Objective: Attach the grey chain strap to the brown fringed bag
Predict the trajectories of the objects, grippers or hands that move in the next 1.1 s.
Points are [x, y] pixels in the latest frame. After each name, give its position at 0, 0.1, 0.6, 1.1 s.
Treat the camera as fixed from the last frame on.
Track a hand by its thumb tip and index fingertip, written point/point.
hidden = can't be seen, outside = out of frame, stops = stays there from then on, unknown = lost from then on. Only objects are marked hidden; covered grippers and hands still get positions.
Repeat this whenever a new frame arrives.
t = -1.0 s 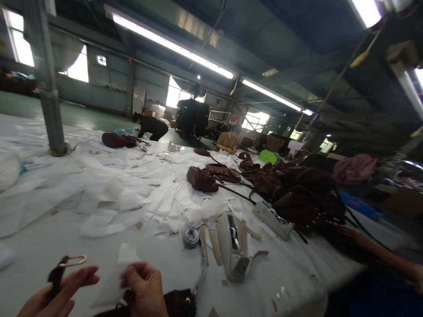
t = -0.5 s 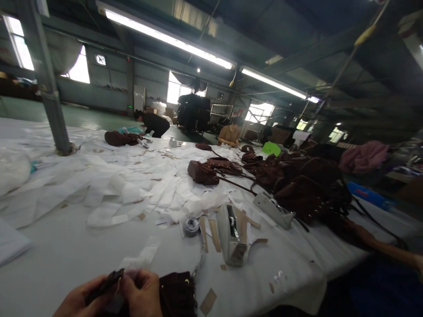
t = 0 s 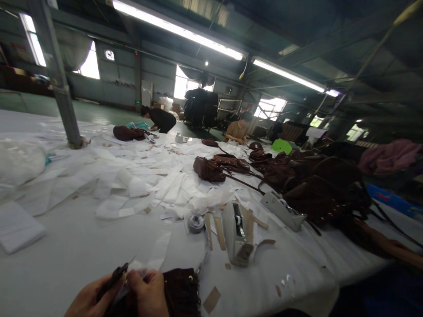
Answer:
brown bag strap with metal buckle: [113, 280] [113, 277] [118, 264] [115, 260]
translucent white strap sleeve: [149, 260] [153, 259] [151, 252] [154, 248]
left hand: [126, 279]/[129, 280] [128, 275]/[131, 283] [113, 262]/[114, 283] [123, 256]/[125, 266]
right hand: [131, 266]/[131, 276] [131, 265]/[130, 276] [149, 248]/[145, 253] [151, 244]/[148, 248]

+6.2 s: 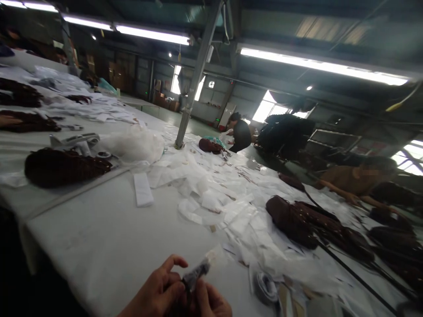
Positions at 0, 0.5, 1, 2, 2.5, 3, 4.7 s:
brown bag strap with metal buckle: [192, 279] [194, 270] [197, 267] [190, 264] [191, 267] [193, 267] [202, 287]
translucent white strap sleeve: [202, 269] [207, 263] [210, 263] [198, 259] [199, 261] [201, 264] [206, 284]
left hand: [188, 280]/[187, 269] [184, 279]/[189, 258] [189, 269]/[187, 282] [182, 273]/[181, 274] [185, 278]/[185, 270] [187, 283]/[191, 283] unknown

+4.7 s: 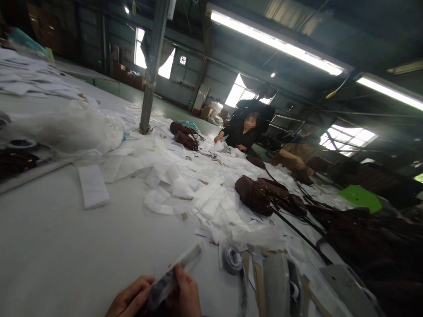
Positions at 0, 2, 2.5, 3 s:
brown bag strap with metal buckle: [169, 281] [199, 272] [218, 278] [197, 291]
translucent white strap sleeve: [173, 276] [199, 272] [218, 278] hidden
right hand: [179, 260]/[171, 274] [224, 252]/[212, 243] [226, 278]/[213, 265] [193, 311]/[202, 276]

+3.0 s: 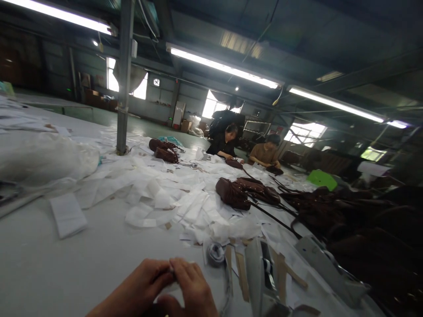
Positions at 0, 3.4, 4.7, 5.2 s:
brown bag strap with metal buckle: [172, 271] [157, 277] [159, 279] [168, 279]
translucent white strap sleeve: hidden [157, 277] [159, 279] [168, 279]
left hand: [175, 271]/[169, 287] [157, 270]/[158, 269] [155, 281]/[157, 279] [164, 278]/[164, 286]
right hand: [168, 287]/[175, 259] [154, 284]/[158, 273] [164, 277]/[163, 267] unknown

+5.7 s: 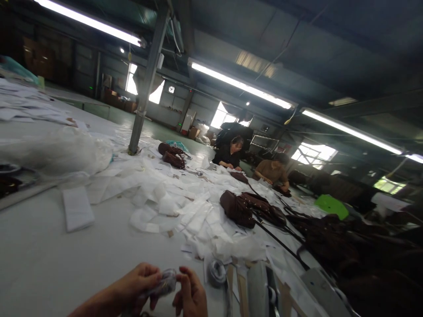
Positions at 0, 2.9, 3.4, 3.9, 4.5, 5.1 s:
brown bag strap with metal buckle: [165, 283] [162, 300] [166, 296] [167, 296] [169, 296] [159, 280]
translucent white strap sleeve: [165, 283] [162, 300] [166, 296] [167, 296] [169, 296] [159, 280]
left hand: [166, 274]/[160, 292] [171, 284]/[163, 299] [169, 289]/[164, 307] [169, 299]/[173, 307] [170, 282]/[165, 300] [162, 267]/[159, 284]
right hand: [185, 277]/[180, 270] [157, 302]/[160, 282] [155, 302]/[161, 286] unknown

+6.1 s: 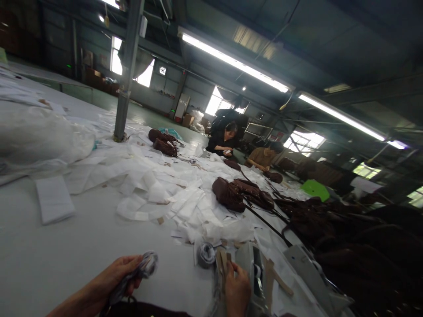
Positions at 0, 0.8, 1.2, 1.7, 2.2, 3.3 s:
brown bag strap with metal buckle: [145, 267] [147, 267] [147, 269] [147, 270] [145, 267] [153, 273]
translucent white strap sleeve: [145, 267] [147, 267] [147, 269] [147, 270] [145, 267] [153, 273]
brown cardboard strip: [229, 262] [217, 261] [222, 266] [224, 267] [229, 271] [142, 264]
left hand: [146, 253]/[144, 272] [147, 255]/[144, 274] [147, 257]/[145, 275] [147, 257]/[144, 276] [147, 253]/[143, 273] [152, 272]/[145, 284]
right hand: [231, 261]/[230, 264] [215, 264]/[214, 271] [221, 274]/[223, 283] [228, 279]/[223, 283] [220, 270]/[220, 270] [154, 271]/[151, 276]

